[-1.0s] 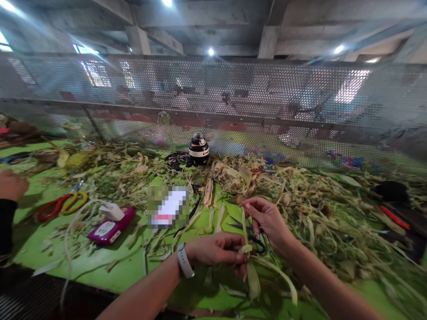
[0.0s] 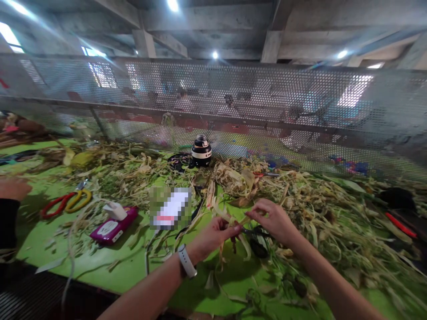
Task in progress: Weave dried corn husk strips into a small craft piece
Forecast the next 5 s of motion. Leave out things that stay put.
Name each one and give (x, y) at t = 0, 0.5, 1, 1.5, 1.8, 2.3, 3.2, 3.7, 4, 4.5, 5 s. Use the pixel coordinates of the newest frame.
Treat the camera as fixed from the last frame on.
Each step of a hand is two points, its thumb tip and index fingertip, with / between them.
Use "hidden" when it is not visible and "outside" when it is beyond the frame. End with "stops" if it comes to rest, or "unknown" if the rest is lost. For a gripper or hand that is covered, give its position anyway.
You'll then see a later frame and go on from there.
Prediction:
woven corn husk strip piece: (236, 229) (230, 215) (229, 213) (228, 216) (225, 210) (236, 222) (226, 213) (237, 227) (233, 239) (243, 244) (236, 229)
left hand: (243, 229)/(242, 230) (235, 216)/(236, 217) (231, 212)/(235, 211) (231, 209)/(233, 210) (226, 206)/(228, 207) (246, 231)/(245, 236) (234, 215)/(227, 219) (242, 231)/(235, 233) (243, 248)/(237, 247) (249, 247)/(242, 260) (240, 226)/(237, 236)
right hand: (248, 211)/(253, 215) (241, 217)/(249, 230) (235, 225)/(238, 230) (226, 241)/(234, 252) (235, 231)/(239, 239) (240, 215)/(242, 222) (245, 228)/(252, 236) (241, 214)/(244, 222) (231, 239)/(223, 215) (240, 213)/(240, 216) unknown

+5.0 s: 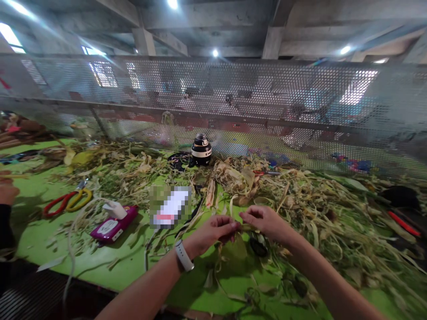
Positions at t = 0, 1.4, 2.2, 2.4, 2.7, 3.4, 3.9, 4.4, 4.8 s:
woven corn husk strip piece: (236, 228) (230, 213) (231, 213) (234, 213) (233, 214) (234, 214) (231, 215) (228, 215) (226, 213)
left hand: (239, 225)/(236, 234) (234, 216)/(232, 213) (233, 215)/(231, 210) (234, 215)/(234, 215) (234, 216)/(234, 212) (236, 218)/(233, 214) (238, 219)/(233, 215) (234, 215)/(231, 217) (231, 212)/(228, 215)

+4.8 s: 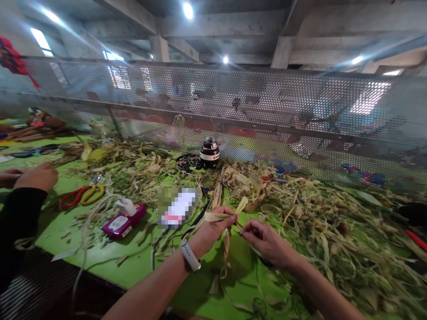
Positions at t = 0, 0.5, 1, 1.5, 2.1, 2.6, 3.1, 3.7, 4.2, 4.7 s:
woven corn husk strip piece: (234, 219) (231, 238) (236, 237) (249, 250) (241, 231) (235, 214) (235, 215) (227, 214) (238, 223) (235, 219)
left hand: (240, 218)/(235, 220) (252, 255)/(248, 253) (254, 256)/(252, 254) (257, 257)/(243, 264) (246, 230)/(241, 235) (236, 214)/(236, 212) unknown
right hand: (241, 234)/(243, 240) (237, 237)/(231, 230) (239, 233)/(236, 232) (242, 222)/(244, 227) (248, 220)/(253, 229) (260, 213)/(258, 216) (232, 235)/(236, 239) (239, 233)/(234, 231) (244, 224)/(247, 228) (242, 223)/(245, 214)

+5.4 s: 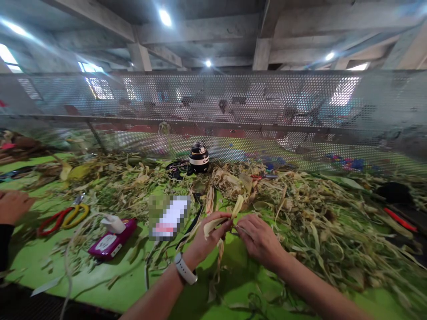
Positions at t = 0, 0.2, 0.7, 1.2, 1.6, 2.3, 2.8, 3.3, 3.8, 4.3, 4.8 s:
woven corn husk strip piece: (230, 221) (231, 222) (232, 222) (230, 227) (231, 224) (232, 225) (233, 224) (245, 234) (253, 235) (254, 239) (261, 233)
left hand: (232, 223)/(232, 219) (233, 226)/(234, 218) (234, 226)/(233, 216) (234, 227)/(236, 221) (230, 224)/(236, 219) (233, 226)/(232, 219) (233, 227)/(231, 217) (246, 235)/(243, 224) (255, 234)/(249, 229) (256, 236)/(253, 230) (262, 245)/(261, 243)
right hand: (238, 229)/(236, 233) (240, 226)/(238, 232) (240, 223)/(239, 229) (240, 227)/(237, 228) (241, 222)/(240, 227) (242, 222)/(241, 227) (242, 222)/(242, 224) (254, 229)/(250, 224) (261, 248)/(251, 242) (260, 249)/(253, 246) (263, 236)/(259, 231)

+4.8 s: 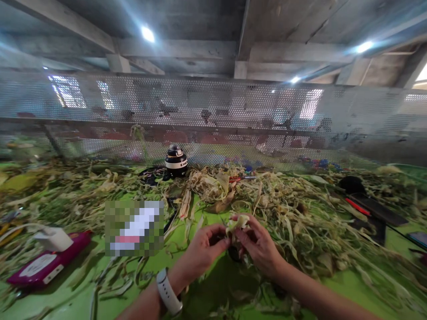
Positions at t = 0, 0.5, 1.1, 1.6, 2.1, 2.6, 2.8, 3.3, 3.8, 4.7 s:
woven corn husk strip piece: (235, 228) (234, 225) (225, 224) (233, 228) (232, 230) (235, 236) (235, 237) (235, 235) (233, 233) (241, 251)
left hand: (235, 240)/(234, 239) (235, 237)/(232, 237) (224, 224)/(216, 222) (232, 234)/(223, 230) (233, 236)/(224, 230) (235, 242)/(233, 235) (234, 245)/(235, 239) (233, 248)/(240, 240) (232, 247)/(233, 237) (247, 264)/(246, 273)
right hand: (237, 230)/(234, 227) (235, 228)/(235, 231) (239, 230)/(245, 235) (239, 233)/(243, 229) (233, 232)/(232, 237) (235, 240)/(231, 229) (237, 242)/(228, 237) (240, 243)/(231, 228) (235, 231)/(233, 233) (235, 228)/(237, 233)

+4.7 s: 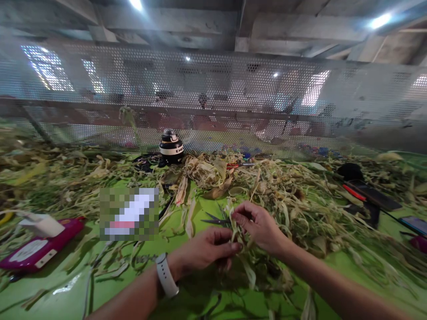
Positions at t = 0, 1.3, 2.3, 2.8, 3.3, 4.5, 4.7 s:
woven corn husk strip piece: (238, 236) (229, 219) (228, 215) (223, 217) (230, 232) (244, 256) (242, 254)
left hand: (244, 249)/(242, 257) (230, 221)/(232, 220) (227, 216)/(232, 221) (227, 214)/(231, 218) (235, 238)/(237, 239) (248, 263)/(231, 277) (252, 269)/(250, 276)
right hand: (232, 214)/(234, 219) (239, 210)/(242, 219) (223, 228)/(224, 240) (220, 246)/(225, 257) (227, 237)/(222, 224) (225, 223)/(228, 228) (225, 222)/(228, 228)

